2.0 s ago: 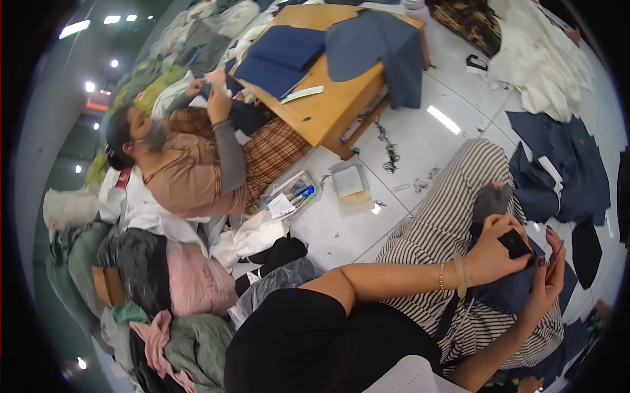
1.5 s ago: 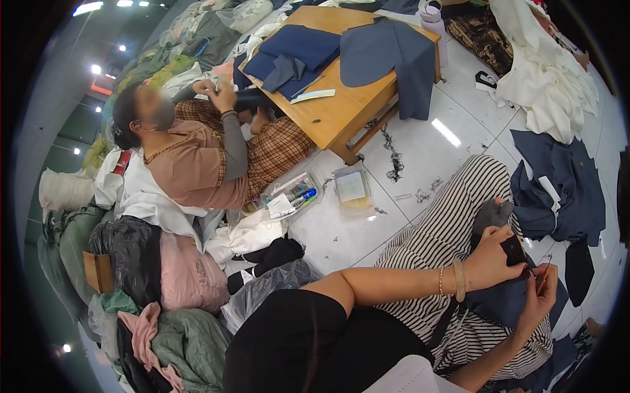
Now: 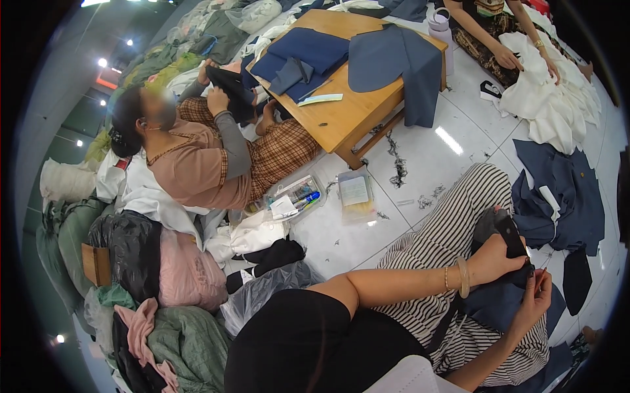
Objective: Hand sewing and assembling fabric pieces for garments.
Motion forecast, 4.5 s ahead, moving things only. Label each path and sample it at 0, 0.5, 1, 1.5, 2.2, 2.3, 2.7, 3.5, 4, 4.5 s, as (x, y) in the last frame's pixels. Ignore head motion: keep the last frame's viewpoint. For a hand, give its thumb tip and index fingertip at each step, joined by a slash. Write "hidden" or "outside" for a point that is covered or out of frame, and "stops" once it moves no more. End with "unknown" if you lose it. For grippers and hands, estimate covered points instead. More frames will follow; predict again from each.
black fabric piece: (510, 238) (506, 228) (494, 223) (500, 233) (502, 234) (502, 235) (499, 245) (502, 249) (499, 243) (500, 240)
orange seam ripper: (539, 285) (539, 285) (518, 272) (510, 271) (513, 268) (514, 267) (522, 262) (534, 263) (533, 272) (511, 274)
left hand: (522, 260)/(519, 255) (523, 248)/(517, 243) (511, 235)/(512, 235) (513, 241)/(517, 240) (516, 241)/(519, 240) (516, 242)/(518, 242) (516, 254)/(520, 252) (516, 257)/(519, 255) (509, 241)/(505, 246) (513, 240)/(508, 242)
right hand: (532, 274)/(532, 276) (544, 276)/(544, 271) (514, 275)/(520, 271) (505, 274)/(507, 276) (508, 270)/(512, 272) (508, 270)/(513, 272) (517, 265)/(519, 268) (528, 260)/(532, 261) (531, 266)/(532, 268) (511, 275)/(508, 277)

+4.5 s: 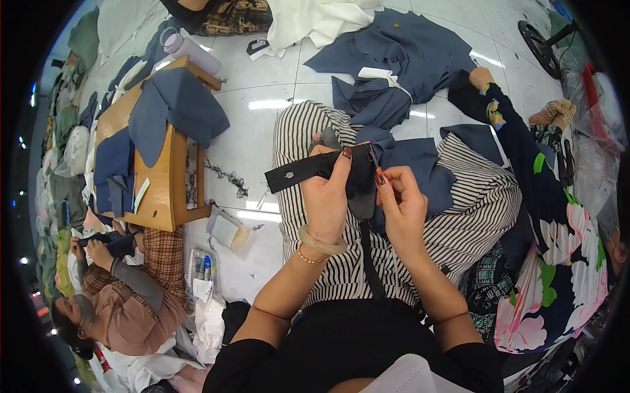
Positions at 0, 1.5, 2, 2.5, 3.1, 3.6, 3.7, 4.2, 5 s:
orange seam ripper: (381, 176) (402, 154) (401, 146) (384, 173) (381, 172) (383, 172) (381, 172) (382, 172) (398, 150)
right hand: (380, 178)/(382, 181) (380, 155)/(393, 150) (390, 147)/(397, 150) (382, 177)/(381, 184) (379, 176)/(377, 180) (378, 177)/(379, 181) (378, 177)/(379, 181) (377, 175)/(378, 179) (380, 150)/(387, 148)

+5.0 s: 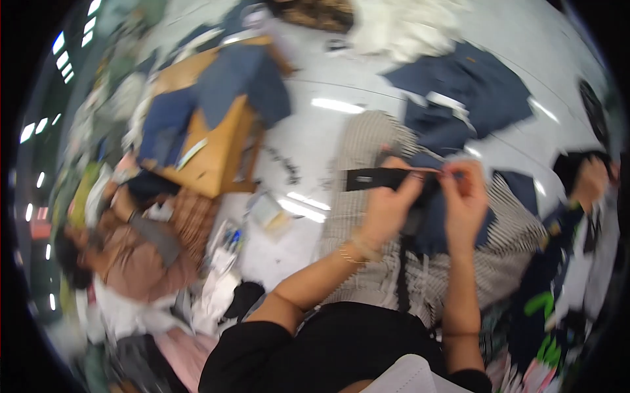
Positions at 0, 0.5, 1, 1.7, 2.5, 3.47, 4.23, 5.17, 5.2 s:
black fabric piece: (399, 180) (402, 175) (409, 181) (413, 198) (419, 203) hidden (420, 206) stops
orange seam ripper: (459, 178) (457, 173) (437, 187) (448, 187) (445, 206) hidden (461, 200) (469, 211) (463, 214)
left hand: (418, 175)/(420, 177) (201, 160)/(195, 150) (403, 194)/(403, 179) (417, 188)/(419, 186) (424, 183)/(426, 179) unknown
right hand: (443, 174)/(450, 174) (440, 167)/(441, 172) (432, 181)/(436, 184) (441, 185)/(451, 182) (443, 214)/(448, 208) unknown

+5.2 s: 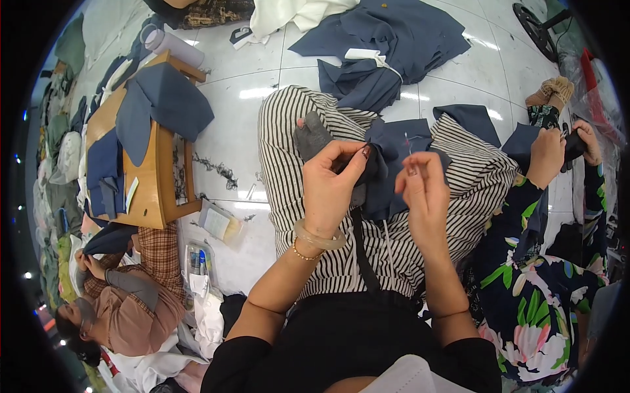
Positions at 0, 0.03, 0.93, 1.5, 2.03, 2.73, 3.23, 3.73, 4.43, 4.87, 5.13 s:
orange seam ripper: (412, 165) (406, 171) (388, 171) (396, 158) (403, 145) (421, 143) (397, 174) (389, 176) (388, 173) (390, 164) (383, 158)
blue-gray fabric piece: (396, 157) (396, 157) (396, 157) (396, 157) (393, 176) (394, 174) (408, 154) stops
left hand: (365, 152)/(367, 148) (365, 152)/(367, 147) (367, 153)/(369, 146) (369, 153)/(371, 148) (375, 168)/(375, 160) (372, 166)/(371, 162) (365, 154)/(366, 149) (366, 156)/(369, 151) (368, 154)/(370, 148) stops
right hand: (409, 164)/(407, 161) (403, 169)/(403, 168) (383, 173)/(390, 172) unknown

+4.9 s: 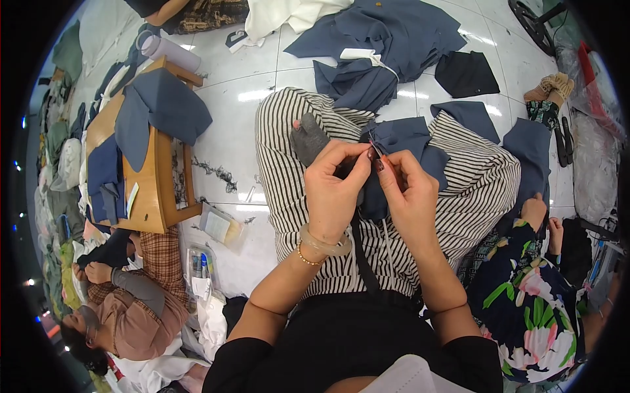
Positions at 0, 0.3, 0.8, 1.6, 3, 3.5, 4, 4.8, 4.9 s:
black fabric piece: (351, 168) (352, 167) (353, 159) (344, 157) (288, 189) (281, 189) (189, 108) (276, 99) (296, 116)
orange seam ripper: (386, 163) (378, 157) (408, 147) (460, 127) (333, 160) (284, 140) (216, 35) (358, 51) (371, 121)
blue-gray fabric piece: (404, 145) (404, 145) (391, 173) (406, 156) stops
left hand: (368, 156)/(368, 149) (367, 157)/(367, 150) (362, 155)/(362, 149) (334, 145)/(337, 143) (253, 212)/(263, 208) (261, 191)/(258, 176) (157, 128)/(163, 121) (230, 123)/(235, 112) (252, 154)/(257, 144)
right hand: (380, 164)/(387, 166) (375, 157)/(382, 164) (381, 145)/(393, 137) (440, 117)/(441, 121) (329, 165)/(316, 158) (280, 145)/(280, 137) (207, 56)/(208, 57) (335, 65)/(328, 59) (356, 123)/(347, 116)

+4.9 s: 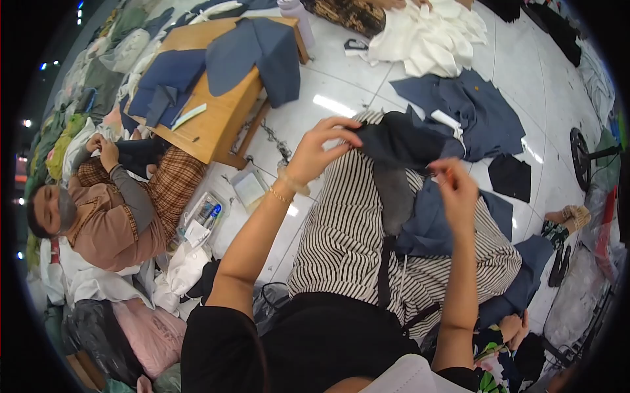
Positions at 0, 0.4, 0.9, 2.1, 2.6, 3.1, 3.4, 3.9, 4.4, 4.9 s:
black fabric piece: (399, 142) (371, 163) (372, 157) (367, 119) (393, 61) (422, 33) (451, 28) (422, 15) (427, 45) (447, 1)
orange seam ripper: (449, 178) (430, 203) (389, 201) (418, 156) (412, 123) (449, 134) (470, 147) (465, 124) (502, 109) (532, 117)
left hand: (345, 148)/(355, 143) (324, 192)/(333, 184) (337, 185)/(340, 177) (374, 103)/(369, 93) outside outside unknown
right hand: (437, 173)/(435, 164) (413, 199)/(418, 199) (377, 201)/(378, 183) (384, 168)/(390, 138) (379, 122)/(393, 97) (408, 129)/(423, 102) (442, 137)/(451, 116) (431, 107)/(434, 104) (475, 98)/(470, 88) (508, 105)/(496, 78)

